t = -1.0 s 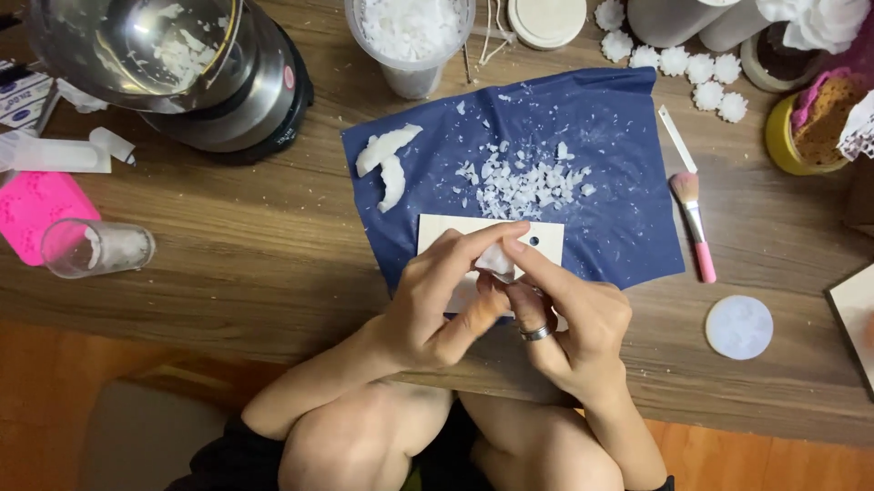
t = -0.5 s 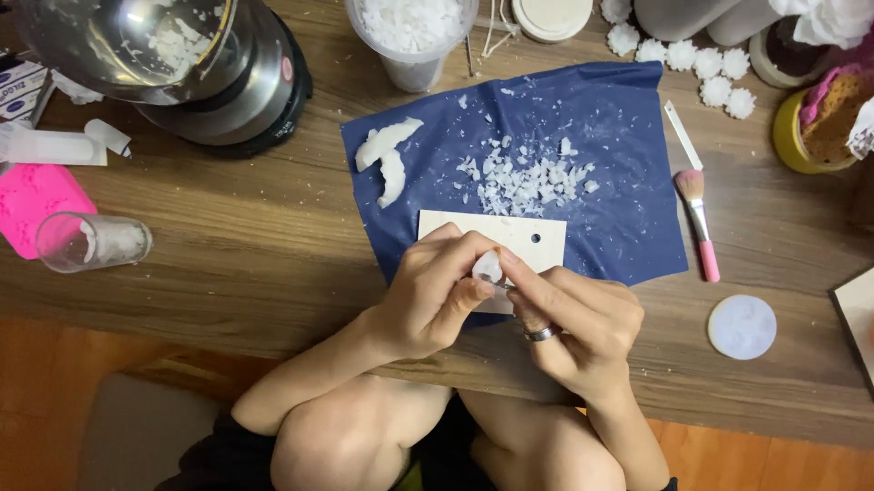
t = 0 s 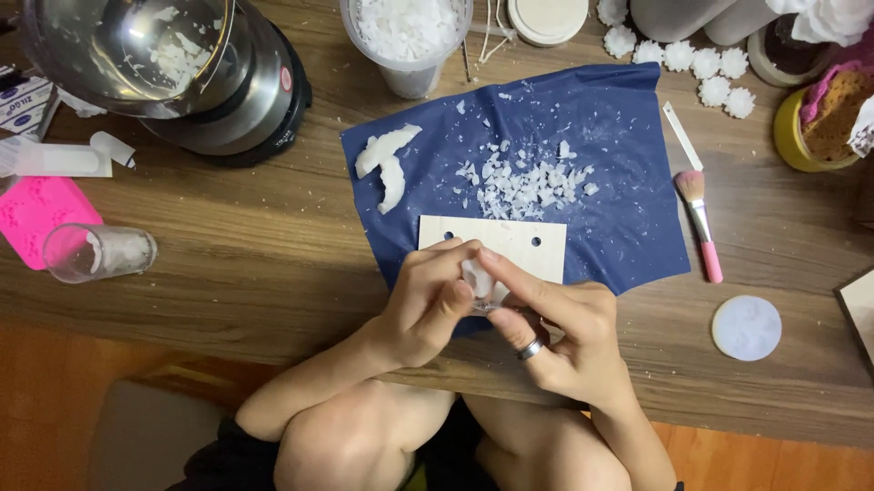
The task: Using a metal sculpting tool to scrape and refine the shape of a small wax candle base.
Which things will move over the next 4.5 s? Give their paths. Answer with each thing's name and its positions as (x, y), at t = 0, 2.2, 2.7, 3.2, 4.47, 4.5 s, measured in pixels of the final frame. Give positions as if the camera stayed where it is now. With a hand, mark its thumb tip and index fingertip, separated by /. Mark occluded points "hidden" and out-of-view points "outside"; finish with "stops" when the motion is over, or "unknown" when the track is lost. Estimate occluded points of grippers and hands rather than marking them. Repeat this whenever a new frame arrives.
small white wax piece: (477, 277) hidden (489, 226) (486, 225) hidden hidden
metal sculpting tool: (512, 312) (605, 286) (551, 286) (565, 279) (548, 265) (548, 266)
left hand: (465, 290)/(474, 300) (473, 221)/(460, 193) (482, 214)/(494, 210) (495, 248)/(526, 190) (517, 253)/(513, 189) (516, 252)/(515, 194)
right hand: (496, 309)/(491, 260) (594, 275)/(595, 271) (551, 279)/(518, 266) (525, 250)/(515, 218) (533, 239)/(519, 203) (534, 238)/(522, 202)

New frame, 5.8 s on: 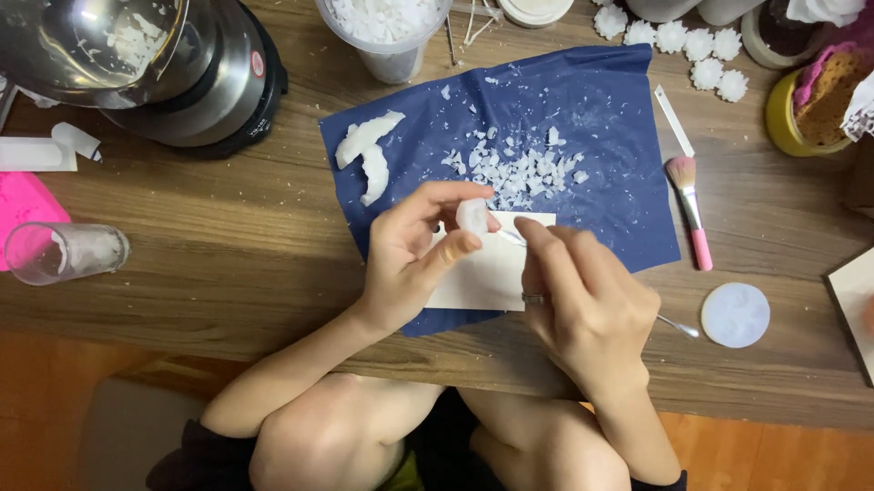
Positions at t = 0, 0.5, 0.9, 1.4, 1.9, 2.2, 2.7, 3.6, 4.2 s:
small white wax piece: (472, 215) (488, 237) (471, 230) (483, 243) (480, 216) (479, 211) (480, 239) (477, 257) (477, 264)
metal sculpting tool: (598, 282) (584, 291) (589, 272) (578, 286) (591, 272) (568, 274) (542, 284) (531, 297) (530, 298)
left hand: (483, 235)/(487, 192) (502, 256)/(494, 230) (482, 256)/(476, 205) (506, 268)/(493, 218) (479, 225)/(491, 187) (467, 215)/(494, 176) (508, 270)/(517, 216) (499, 289)/(529, 219) (505, 294)/(524, 225)
right hand: (553, 245)/(525, 221) (548, 262)/(515, 216) (538, 241)/(536, 213) (531, 261)/(514, 264) (545, 219)/(523, 186) (519, 252)/(516, 248) (497, 263)/(485, 265) (489, 282)/(471, 277) (495, 282)/(476, 300)

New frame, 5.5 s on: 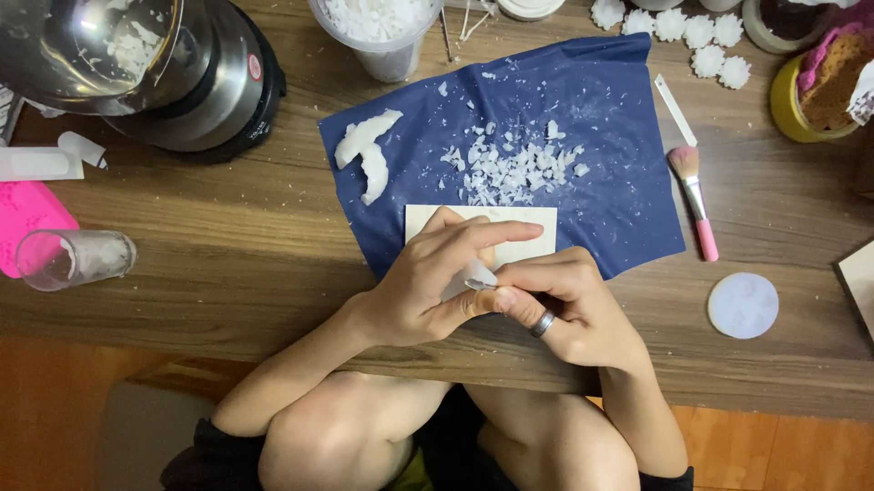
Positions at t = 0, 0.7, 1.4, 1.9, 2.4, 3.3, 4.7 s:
small white wax piece: (472, 277) (480, 263) (475, 251) (482, 242) (469, 223) (477, 242) (464, 236)
metal sculpting tool: (533, 297) (544, 291) (540, 280) (546, 278) (535, 270) (543, 281) (537, 269)
left hand: (517, 303)/(538, 229) (518, 287)/(539, 229) (509, 261)/(535, 219) (490, 254)/(524, 203) (487, 246)/(498, 191) (500, 267)/(488, 237) (493, 235)/(486, 219)
right hand: (501, 289)/(495, 313) (500, 277)/(487, 298) (499, 259)/(478, 274) (505, 256)/(484, 259) (515, 258)/(496, 219) (509, 270)/(484, 219) (503, 246)/(478, 216)

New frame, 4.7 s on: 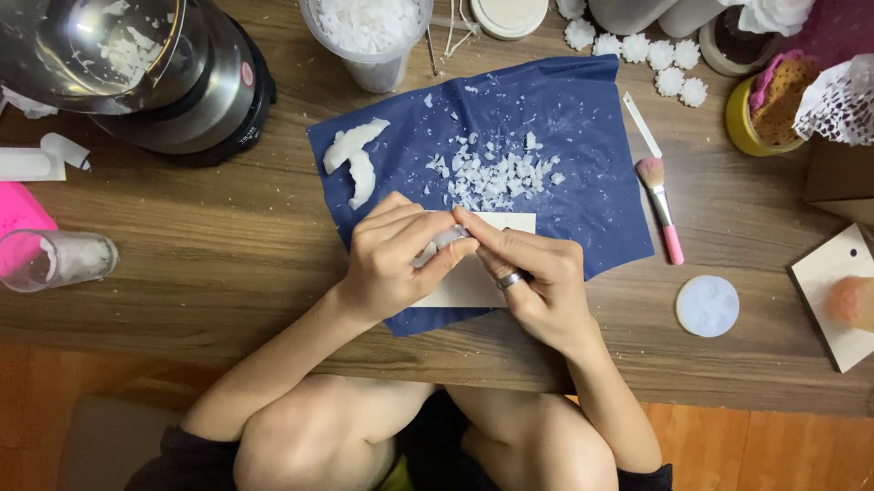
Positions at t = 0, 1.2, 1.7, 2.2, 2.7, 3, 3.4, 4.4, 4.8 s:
small white wax piece: (448, 237) (453, 234) (457, 239) (451, 245) (450, 238) (444, 235) (443, 239) (460, 206) (455, 205)
metal sculpting tool: (516, 267) (517, 275) (516, 273) (517, 271) (517, 266) (519, 263) (514, 264) (533, 256) (523, 258)
left hand: (475, 236)/(468, 221) (468, 251)/(463, 220) (475, 249)/(474, 217) (468, 250)/(467, 223) (467, 234)/(465, 214) (461, 230)/(460, 213) (463, 232)/(461, 219) (455, 224)/(477, 192) (447, 215)/(474, 169)
right hand: (485, 247)/(461, 218) (490, 263)/(464, 211) (489, 263)/(462, 215) (478, 257)/(451, 217) (478, 244)/(450, 215) (476, 246)/(450, 218) (486, 235)/(462, 211) (507, 233)/(494, 190) (496, 239)/(476, 208)

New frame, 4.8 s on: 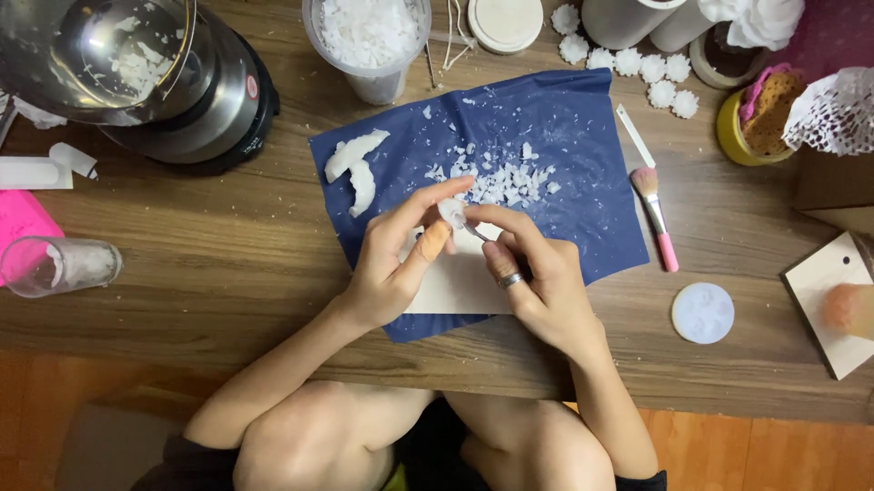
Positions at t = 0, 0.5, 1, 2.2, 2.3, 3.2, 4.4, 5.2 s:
small white wax piece: (452, 213) (456, 220) (454, 225) (451, 222) (451, 219) (442, 214) (459, 264) (455, 231)
metal sculpting tool: (519, 265) (523, 270) (524, 269) (521, 272) (525, 271) (544, 254) (525, 284) (574, 251)
left hand: (445, 222)/(470, 178) (469, 235)/(468, 169) (476, 239)/(474, 192) (472, 244)/(463, 202) (467, 239)/(457, 198) (465, 225)/(461, 188) (479, 284)/(477, 246) (478, 248)/(472, 216)
right hand: (492, 246)/(473, 216) (488, 254)/(472, 208) (485, 253)/(467, 217) (492, 238)/(493, 197) (485, 246)/(484, 203) (518, 226)/(506, 179) (483, 270)/(470, 288) (541, 242)/(520, 209)

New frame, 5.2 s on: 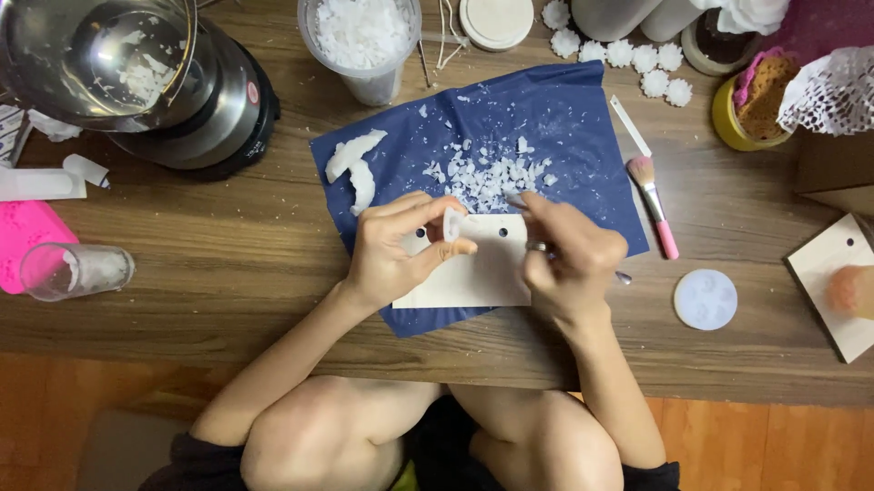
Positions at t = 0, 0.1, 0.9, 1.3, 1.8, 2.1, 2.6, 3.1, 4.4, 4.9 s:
small white wax piece: (452, 225) (449, 218) (443, 228) (446, 243) (445, 252) (450, 257) (455, 254) (447, 250) (455, 235) (440, 218)
metal sculpting tool: (569, 241) (542, 244) (510, 276) (512, 278) (516, 277) (518, 279) (523, 269) (532, 265) (543, 261) (569, 245)
left hand: (475, 242)/(467, 210) (471, 235)/(463, 199) (465, 246)/(457, 202) (468, 269)/(465, 220) (465, 279)/(464, 230) (472, 279)/(467, 245) (469, 262)/(466, 228) (471, 264)/(468, 225) (478, 253)/(470, 217) (469, 237)/(456, 196)
right hand: (537, 234)/(515, 202) (510, 223)/(493, 211) (482, 265)/(461, 196) (483, 261)/(455, 210) (481, 269)/(441, 226) (488, 272)/(451, 229) (491, 265)/(468, 218) (485, 257)/(472, 271) (496, 238)/(476, 249) (522, 207)/(516, 188)

